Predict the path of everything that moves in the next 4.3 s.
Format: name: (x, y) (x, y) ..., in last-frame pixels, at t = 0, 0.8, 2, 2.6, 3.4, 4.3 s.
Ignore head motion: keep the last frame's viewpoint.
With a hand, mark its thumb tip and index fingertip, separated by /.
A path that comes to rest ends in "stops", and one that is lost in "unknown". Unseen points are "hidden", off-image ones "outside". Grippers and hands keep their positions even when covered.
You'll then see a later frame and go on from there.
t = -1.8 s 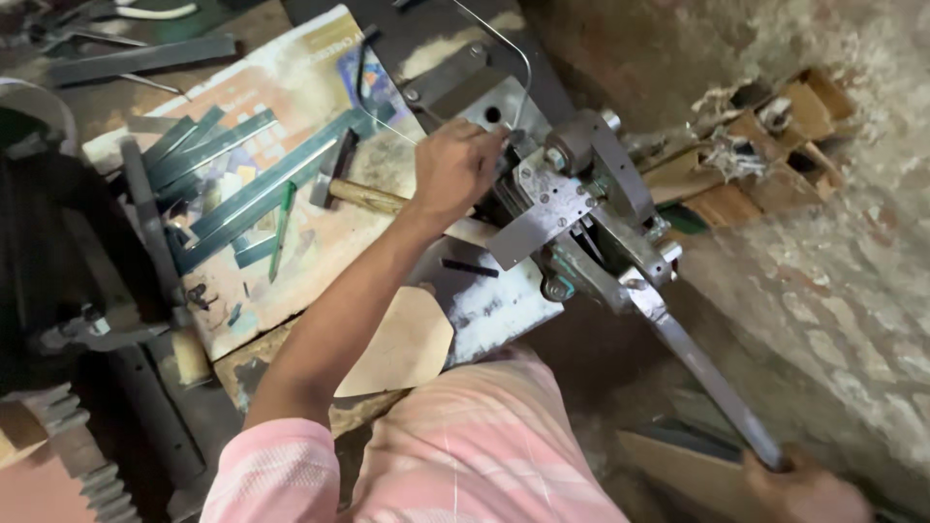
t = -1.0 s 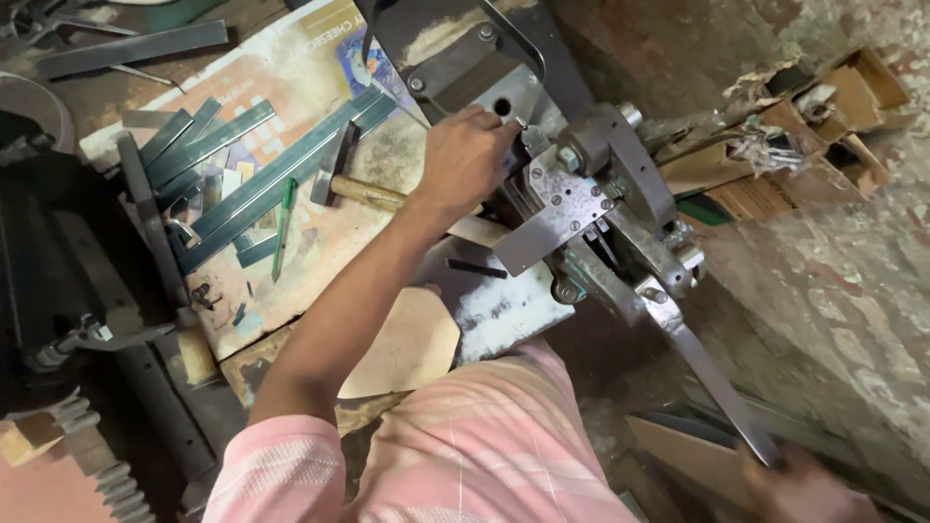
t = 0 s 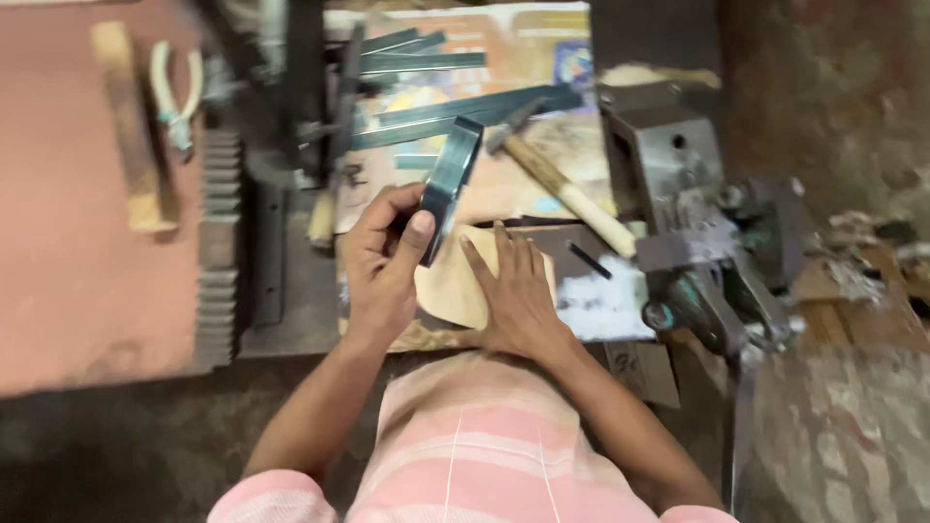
bent steel strip: (450, 182) (448, 238) (420, 129) (694, 81) (681, 96) (702, 79)
rounded plywood shape: (480, 279) (486, 276) (476, 274) (504, 294) stops
steel bending machine lever: (738, 429) (738, 429) (738, 429) (724, 438) (734, 472) (743, 409)
left hand: (430, 214)/(434, 196) (414, 266)/(428, 255) (433, 201)/(440, 193) (661, 168)/(698, 154) (652, 175)/(676, 168) (683, 160)/(723, 123)
right hand: (462, 332)/(472, 240) (460, 344)/(503, 236) (438, 334)/(447, 252) (707, 468)/(729, 500) (729, 520)/outside (717, 434)/(746, 458)

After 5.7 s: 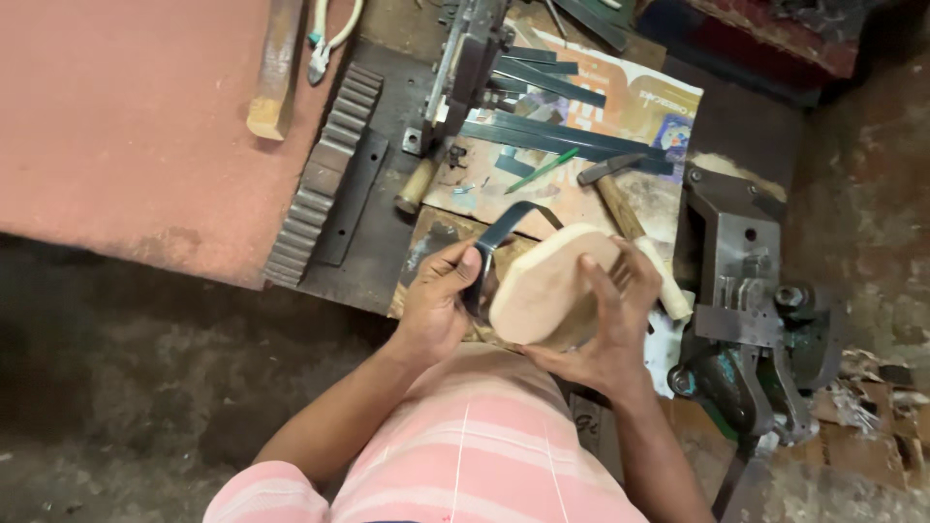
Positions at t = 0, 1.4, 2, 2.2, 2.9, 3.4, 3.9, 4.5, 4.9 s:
bent steel strip: (501, 240) (553, 262) (574, 266) (567, 262) (489, 264) (369, 280) (220, 270) outside (35, 202)
rounded plywood shape: (552, 283) (549, 321) (560, 335) (550, 334) (485, 337) (398, 357) (253, 358) outside (2, 131)
left hand: (472, 247)/(500, 241) (512, 247)/(542, 251) (535, 274)/(550, 241) (524, 270)/(541, 241) (433, 283)/(459, 252) (330, 344)/(334, 295) (176, 352)/(176, 289) outside outside
right hand: (523, 352)/(586, 265) (585, 311)/(621, 263) (624, 326)/(593, 316) (601, 324)/(585, 324) (546, 396)/(562, 352) (451, 421)/(478, 331) (340, 397)/(366, 324) (10, 286)/(97, 221) (131, 182)/(163, 156)

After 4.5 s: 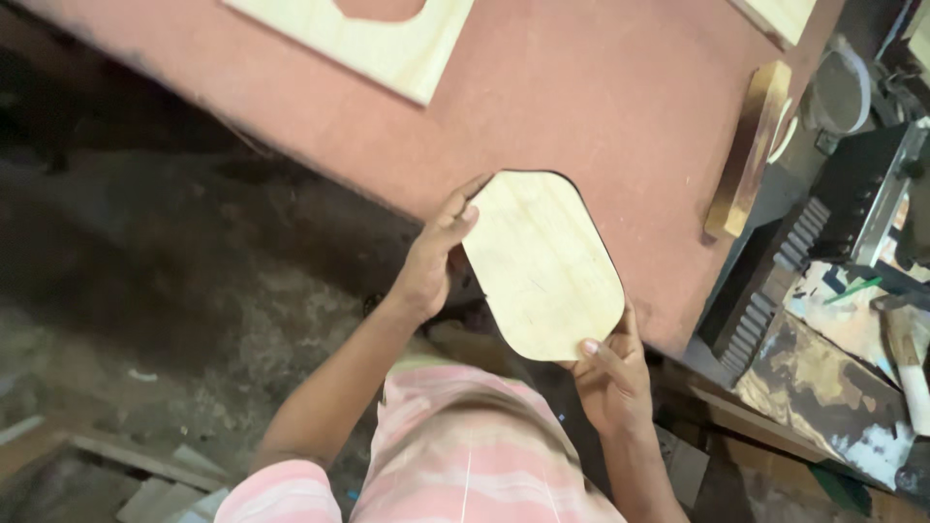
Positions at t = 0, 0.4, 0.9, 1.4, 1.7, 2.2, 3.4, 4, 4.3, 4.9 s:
bent steel strip: (570, 186) (544, 266) (572, 228) (502, 167) (508, 169) (466, 136) (324, 5) outside (290, 4) outside
rounded plywood shape: (542, 264) (590, 208) (623, 189) (520, 113) (484, 124) (440, 85) (390, 35) stops
plywood board with one cutout: (371, 22) (371, 22) outside outside outside outside stops
left hand: (475, 207)/(496, 179) (508, 161)/(497, 122) (356, 116)/(384, 55) (347, 53)/outside (262, 36)/outside (387, 92)/(394, 85) outside (203, 49)/(213, 13) (191, 50)/(200, 38) (222, 107)/(231, 31)
right hand: (587, 348)/(605, 290) (653, 268)/(626, 231) (652, 271)/(653, 252) (549, 192)/(551, 178) (517, 199)/(509, 193) (482, 162)/(472, 180) (305, 3)/outside (248, 30)/outside (256, 61)/(268, 51) (270, 121)/(280, 59)

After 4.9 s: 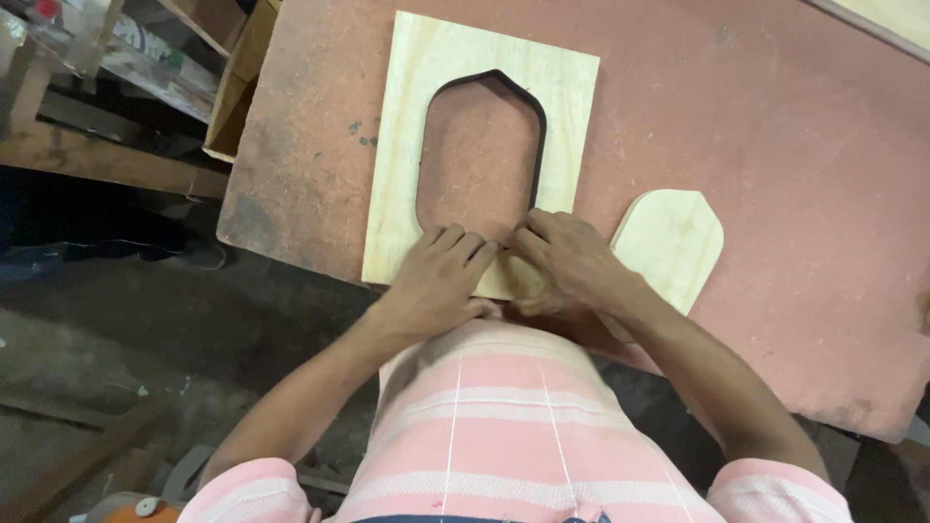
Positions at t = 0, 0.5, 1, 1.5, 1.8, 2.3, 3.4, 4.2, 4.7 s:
bent steel strip: (482, 157) (502, 166) (498, 165) (449, 152) (442, 154) (450, 209) stops
rounded plywood shape: (666, 254) (666, 254) (648, 268) (660, 251) (656, 250) (659, 218) (480, 143) (463, 139) (456, 142)
plywood board with one cutout: (481, 157) (502, 168) (495, 165) (455, 149) stops
left hand: (494, 314)/(490, 246) (424, 253)/(456, 219) (501, 290)/(495, 236) (379, 255)/(397, 201) (369, 255)/(387, 201) (398, 259)/(404, 203) (429, 255)/(426, 204) (403, 225)/(388, 193) (402, 152)/(384, 104)
right hand: (518, 303)/(513, 242) (546, 325)/(530, 262) (678, 330)/(625, 246) (644, 318)/(693, 223) (633, 310)/(678, 223) (644, 286)/(681, 191) (490, 217)/(494, 118) (482, 212)/(465, 118) (481, 213)/(456, 124)

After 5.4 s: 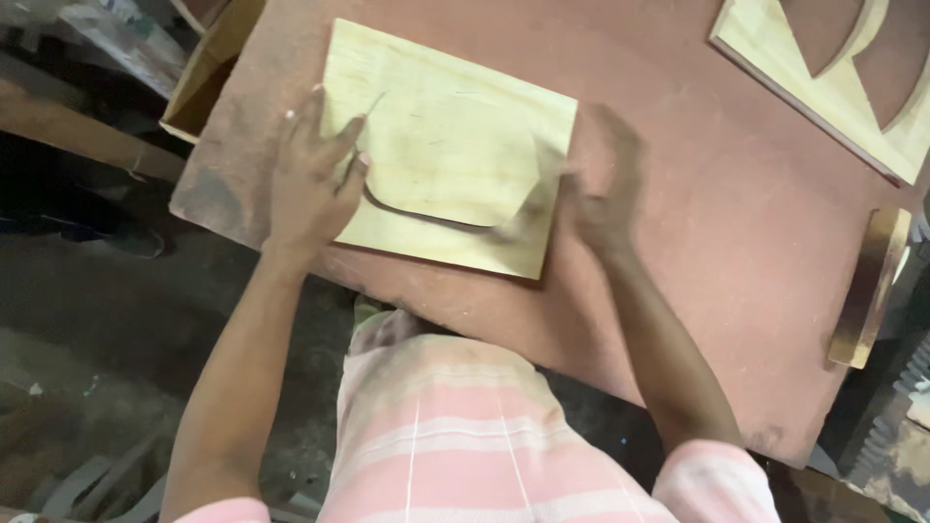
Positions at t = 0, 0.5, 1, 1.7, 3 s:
long wooden block: (869, 288) (874, 272) (677, 232) (669, 184) (625, 204)
left hand: (370, 149)/(368, 104) (375, 146)/(376, 102) (384, 151)/(367, 97) (444, 213)/(390, 134) (423, 213)/(386, 140)
right hand: (548, 151)/(602, 88) (844, 280)/(891, 287) (647, 260)/(631, 238) (615, 204)/(651, 146) (586, 256)/(626, 198)

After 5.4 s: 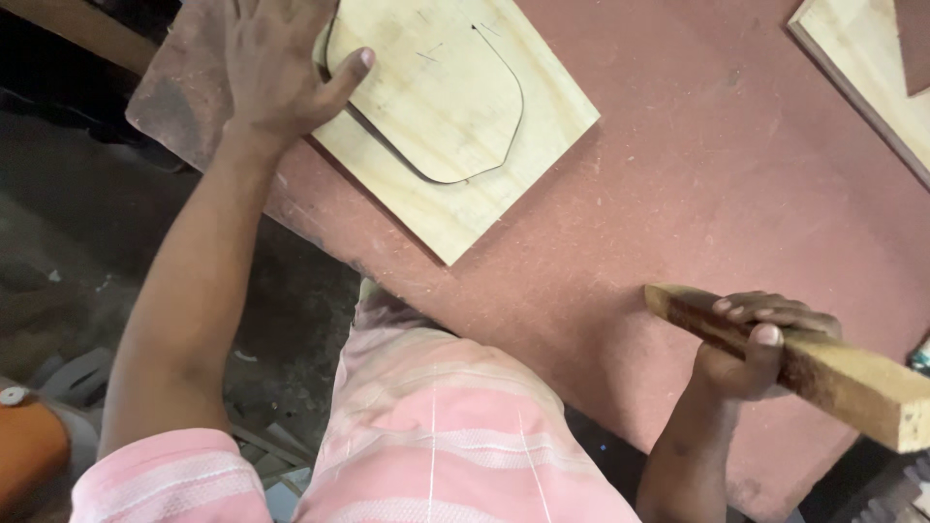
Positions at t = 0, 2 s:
bent steel strip: (400, 150) (457, 192)
rounded plywood shape: (424, 84) (484, 143)
plywood board with one cutout: (433, 94) (484, 141)
long wooden block: (792, 363) (690, 68)
left hand: (367, 52)/outside (336, 184)/(318, 137)
right hand: (768, 323)/(785, 323) (854, 259)/(914, 223)

